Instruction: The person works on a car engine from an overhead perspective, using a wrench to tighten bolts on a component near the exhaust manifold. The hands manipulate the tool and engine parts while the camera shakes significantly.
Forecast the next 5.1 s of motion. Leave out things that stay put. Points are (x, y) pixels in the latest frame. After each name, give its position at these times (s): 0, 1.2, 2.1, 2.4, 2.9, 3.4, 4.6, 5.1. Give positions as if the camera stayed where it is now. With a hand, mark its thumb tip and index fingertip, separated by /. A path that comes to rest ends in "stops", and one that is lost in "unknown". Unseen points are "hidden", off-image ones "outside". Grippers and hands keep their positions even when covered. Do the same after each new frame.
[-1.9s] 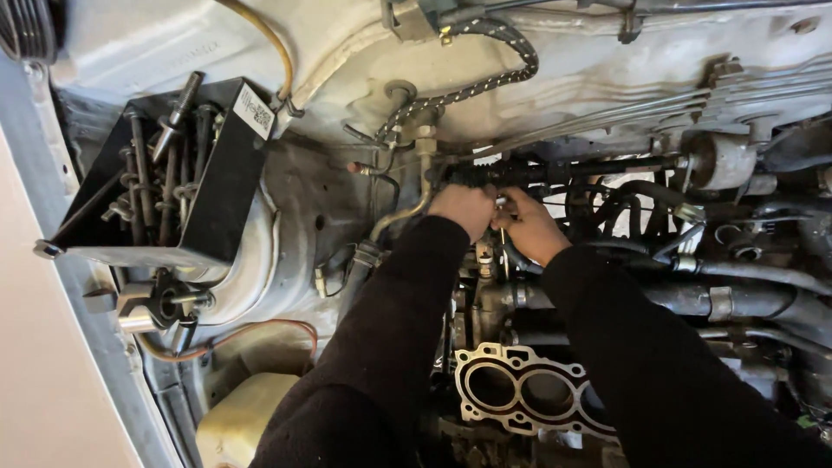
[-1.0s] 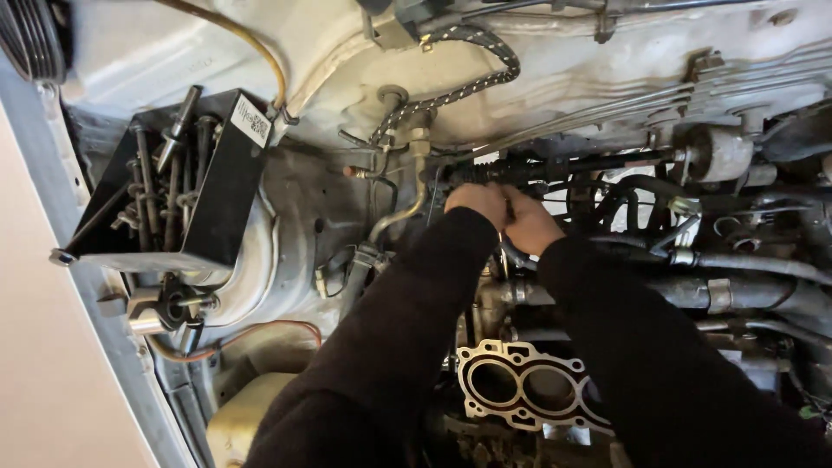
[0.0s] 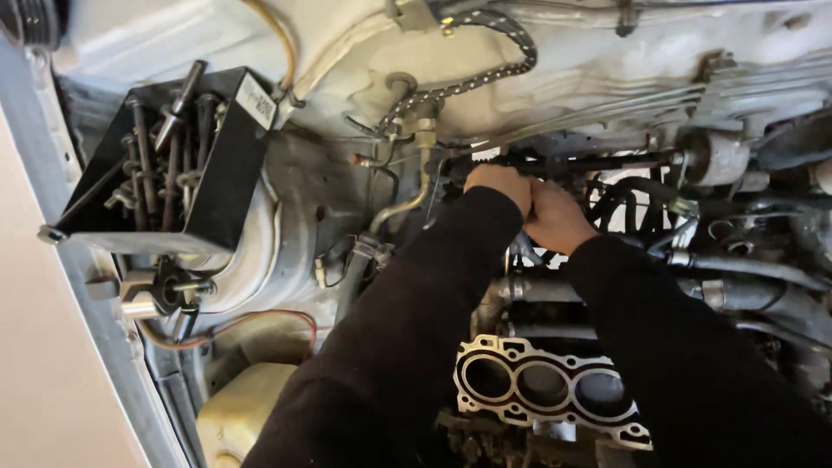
chrome ratchet wrench with extension: (510, 257) (477, 244) (472, 275) (471, 286) (470, 272) (484, 224) (507, 200) (513, 200)
left hand: (519, 198)/(512, 196) (489, 177)/(483, 179) (486, 207)/(482, 206) (489, 220)/(486, 220) (485, 241)/(480, 225) (506, 216)/(495, 208) (507, 185)/(491, 200) (507, 199)/(493, 199)
right hand: (511, 214)/(512, 187) (496, 253)/(505, 219) (471, 235)/(479, 231) (467, 243)/(470, 224) (477, 244)/(482, 237) (477, 250)/(477, 234) (504, 212)/(513, 199) (513, 206)/(515, 187)

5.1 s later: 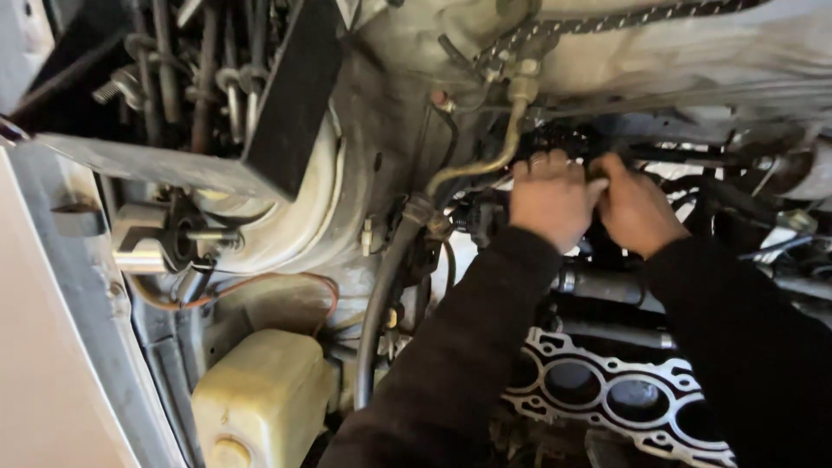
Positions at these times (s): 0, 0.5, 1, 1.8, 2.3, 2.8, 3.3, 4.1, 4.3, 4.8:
chrome ratchet wrench with extension: (594, 182) (594, 194) (591, 193) (594, 193) (575, 184) (588, 198) (590, 198) (583, 191) stops
left hand: (594, 180)/(571, 178) (589, 217)/(576, 189) (584, 210)/(574, 181) (587, 196)/(574, 182) (565, 190)/(552, 178) (576, 197)/(570, 192) (584, 205)/(577, 190) (580, 197)/(572, 181) stops
right hand: (590, 190)/(595, 168) (597, 198)/(598, 188) (589, 196)/(603, 188) (600, 193)/(594, 202) (568, 181)/(582, 185) (591, 201)/(603, 207) (589, 195)/(610, 203) (582, 192)/(613, 206) (581, 191)/(615, 209) (578, 192)/(620, 208)

